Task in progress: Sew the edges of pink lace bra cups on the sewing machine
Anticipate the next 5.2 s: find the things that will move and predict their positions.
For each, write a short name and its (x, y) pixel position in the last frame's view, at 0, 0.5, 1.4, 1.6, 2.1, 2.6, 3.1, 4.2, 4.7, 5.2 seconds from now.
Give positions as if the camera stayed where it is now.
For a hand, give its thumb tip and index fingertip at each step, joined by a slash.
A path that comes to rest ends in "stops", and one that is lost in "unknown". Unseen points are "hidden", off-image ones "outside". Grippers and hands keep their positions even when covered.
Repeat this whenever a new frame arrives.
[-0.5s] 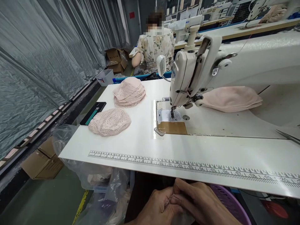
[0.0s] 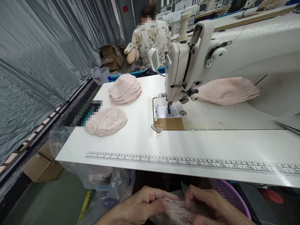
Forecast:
pink lace bra cup with mesh lining: (174, 211) (175, 212) (177, 215) (181, 214) (176, 212) (175, 211) (176, 213) (159, 192) (172, 204) (178, 211)
left hand: (180, 202)/(189, 197) (177, 204)/(188, 207) (189, 224)/(188, 216) (186, 216)/(186, 213) (175, 218)/(176, 213) (175, 216)/(176, 213) (176, 213)/(177, 212) (168, 176)/(166, 174) (176, 208)/(174, 182) (178, 205)/(182, 214)

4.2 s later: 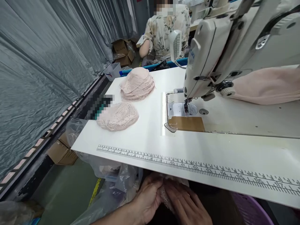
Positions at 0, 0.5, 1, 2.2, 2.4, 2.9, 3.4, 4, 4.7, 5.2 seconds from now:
pink lace bra cup with mesh lining: (169, 193) (183, 209) (189, 218) (193, 219) (193, 218) (193, 224) outside outside outside outside
left hand: (178, 177)/(176, 173) (186, 212)/(185, 185) (189, 209)/(194, 220) outside/(196, 224) outside/(197, 224) outside/(201, 224) outside outside/(199, 224) (188, 223)/outside outside

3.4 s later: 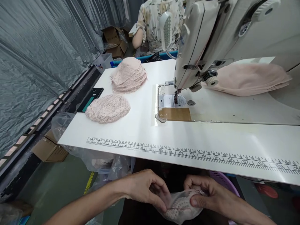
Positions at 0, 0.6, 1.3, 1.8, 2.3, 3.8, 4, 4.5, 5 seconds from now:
pink lace bra cup with mesh lining: (182, 206) (176, 209) (176, 207) (178, 209) (176, 207) (172, 201) (173, 198) (172, 198) (172, 195)
left hand: (183, 215)/(184, 205) (178, 206)/(184, 203) (175, 202)/(180, 204) (174, 207)/(181, 206) (183, 213)/(184, 206) (173, 206)/(181, 196) (179, 204)/(182, 196) (176, 210)/(179, 198) (176, 201)/(175, 197)
right hand: (200, 200)/(200, 198) (194, 202)/(199, 209) (196, 199)/(204, 209) (197, 202)/(201, 211) (193, 205)/(197, 212) (190, 195)/(196, 201) (188, 195)/(195, 201) (190, 205)/(192, 202) (190, 199)/(197, 200)

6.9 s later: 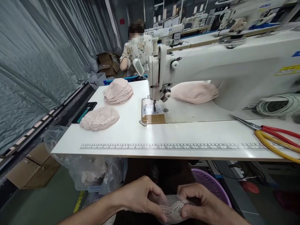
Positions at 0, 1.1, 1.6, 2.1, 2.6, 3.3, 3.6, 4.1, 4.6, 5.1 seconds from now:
pink lace bra cup with mesh lining: (172, 209) (180, 217) (173, 204) (166, 198) (165, 193) (165, 191) (166, 191) (165, 187) (164, 188) (164, 190)
left hand: (183, 224)/(180, 211) (182, 214)/(186, 213) (174, 206)/(181, 202) (164, 194)/(173, 196) (161, 185)/(172, 191) (168, 194)/(177, 193) (169, 191)/(176, 190) (166, 188)/(171, 186) (169, 186)/(168, 186) (172, 190)/(170, 190)
right hand: (187, 211)/(195, 212) (205, 217)/(214, 220) (188, 201)/(194, 210) (184, 191)/(191, 200) (179, 185)/(185, 193) (179, 184)/(183, 192) (180, 184)/(186, 194) (181, 188)/(182, 183) (182, 188)/(176, 178) (181, 182)/(186, 190)

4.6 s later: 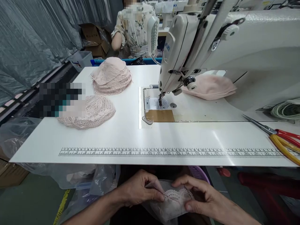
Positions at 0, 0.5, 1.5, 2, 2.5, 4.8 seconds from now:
pink lace bra cup with mesh lining: (172, 201) (171, 205) hidden (284, 201) (211, 206) (203, 194)
pink lace bra cup: hidden hidden (218, 106) (230, 113) stops
left hand: (179, 201)/(175, 198) (182, 206)/(177, 201) (271, 87)/(244, 89) outside/(285, 185) (263, 210)/(233, 209) (222, 209)/(221, 218)
right hand: (194, 202)/(184, 187) (193, 195)/(197, 202) unknown

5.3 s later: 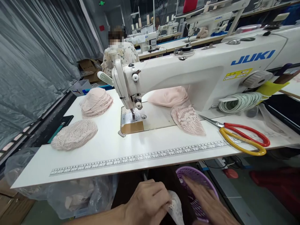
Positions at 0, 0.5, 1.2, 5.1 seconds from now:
pink lace bra cup with mesh lining: (174, 207) (150, 151) (145, 137) (143, 126)
small metal thread snips: (145, 179) (111, 140) hidden hidden
left hand: (175, 199)/(182, 206) (141, 141)/(136, 146) (141, 133)/(141, 137) (144, 127)/(146, 129)
right hand: (210, 211)/(194, 182) (163, 128)/(167, 137) (155, 137)/(148, 129) (149, 134)/(149, 125)

